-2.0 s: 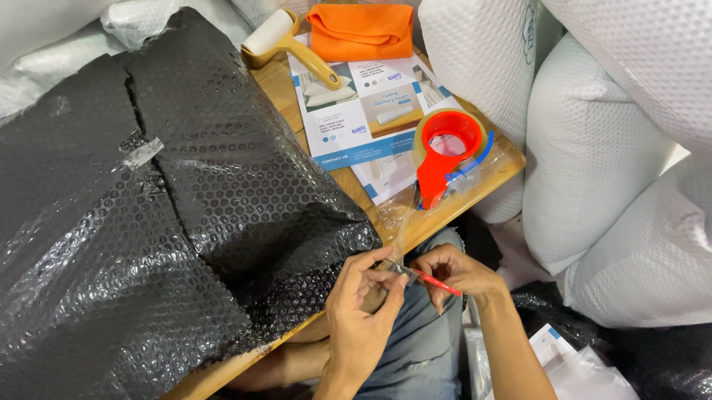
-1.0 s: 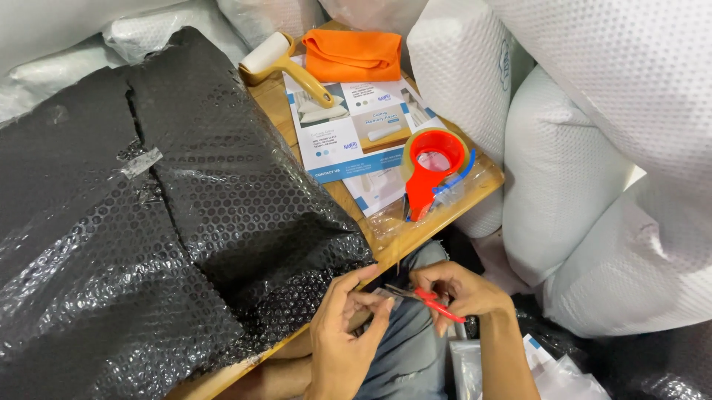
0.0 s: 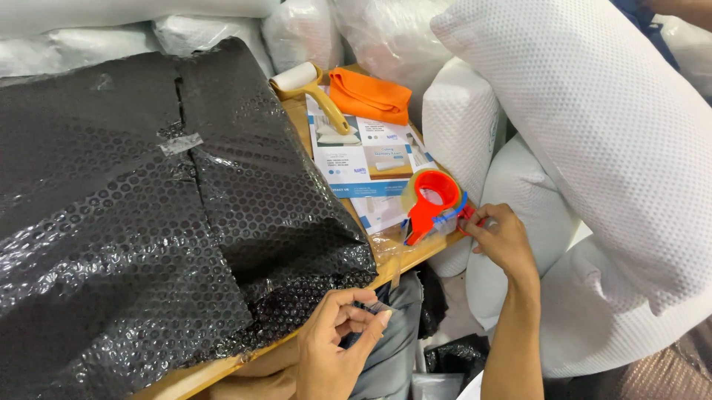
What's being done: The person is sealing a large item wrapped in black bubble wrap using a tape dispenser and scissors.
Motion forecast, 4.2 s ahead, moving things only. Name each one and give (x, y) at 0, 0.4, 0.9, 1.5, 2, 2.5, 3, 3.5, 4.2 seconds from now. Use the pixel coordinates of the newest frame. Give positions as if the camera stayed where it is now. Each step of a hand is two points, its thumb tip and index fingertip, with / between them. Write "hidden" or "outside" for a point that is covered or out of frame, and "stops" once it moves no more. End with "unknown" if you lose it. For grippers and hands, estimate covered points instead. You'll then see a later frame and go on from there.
red-handled scissors: (467, 211) (463, 219) (463, 219) (463, 219) (463, 219) (463, 219) (463, 219) (463, 219) (481, 233)
small piece of clear tape: (378, 308) (389, 321) (395, 344) (412, 355) (468, 230) (462, 217) (459, 219) (450, 224) hidden
left hand: (386, 322)/(372, 300) (392, 322)/(371, 304) (396, 344)/(372, 309) (406, 355)/(385, 304) (406, 379)/(399, 368) (351, 389)/(339, 379) (348, 388)/(335, 381) (357, 380)/(345, 375) (401, 288)/(389, 269)
right hand: (463, 225)/(473, 231) (453, 284)/(437, 281) (406, 341)/(400, 333) (414, 354)/(416, 349) (476, 230)/(472, 225) (462, 212)/(462, 214) (459, 212)/(464, 215) (476, 202)/(490, 215) (480, 255)/(492, 250)

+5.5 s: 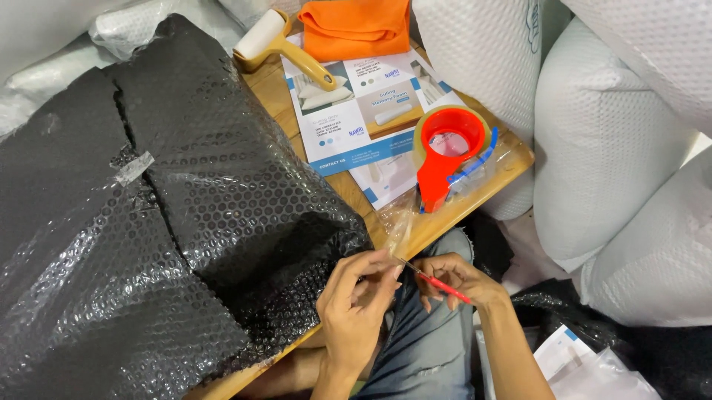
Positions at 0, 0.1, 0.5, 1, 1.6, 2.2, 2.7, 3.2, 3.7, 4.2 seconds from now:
right hand: (448, 309)/(437, 291) (448, 312)/(438, 290) (448, 304)/(438, 283) (443, 306)/(432, 281) (442, 298)/(432, 279) (440, 297)/(434, 280) (433, 298)/(435, 281) (442, 303)/(432, 283) (444, 307)/(427, 281) (437, 303)/(422, 279)

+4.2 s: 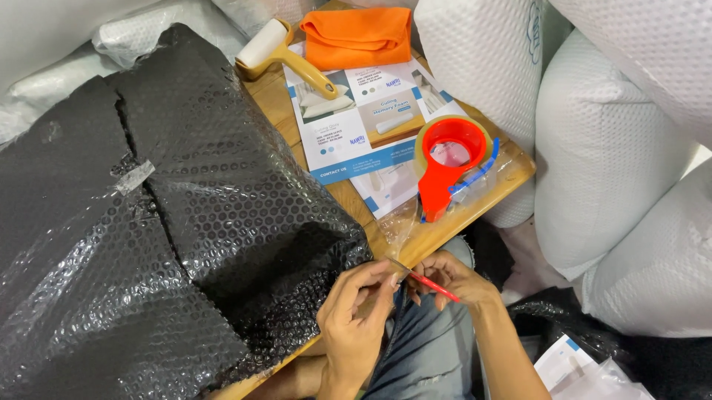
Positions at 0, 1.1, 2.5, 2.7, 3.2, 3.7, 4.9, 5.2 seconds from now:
red-handled scissors: (423, 280) (421, 279) (518, 146) (520, 149) (512, 189) stops
small piece of clear tape: (392, 271) (395, 275) (378, 326) (372, 327) (406, 361) (440, 370) (512, 143) (512, 145)
left hand: (395, 284)/(387, 267) (399, 288)/(391, 273) (378, 346)/(341, 313) (372, 344)/(340, 320) (402, 356)/(376, 348) (437, 354)/(387, 338) (362, 331)/(358, 330) (363, 330)/(359, 328)
right hand: (438, 311)/(423, 287) (431, 311)/(432, 295) (528, 161)/(549, 167) (524, 167)/(547, 162) (506, 229)/(511, 216) (445, 370)/(446, 367) (513, 140)/(519, 137) (514, 143)/(522, 140)

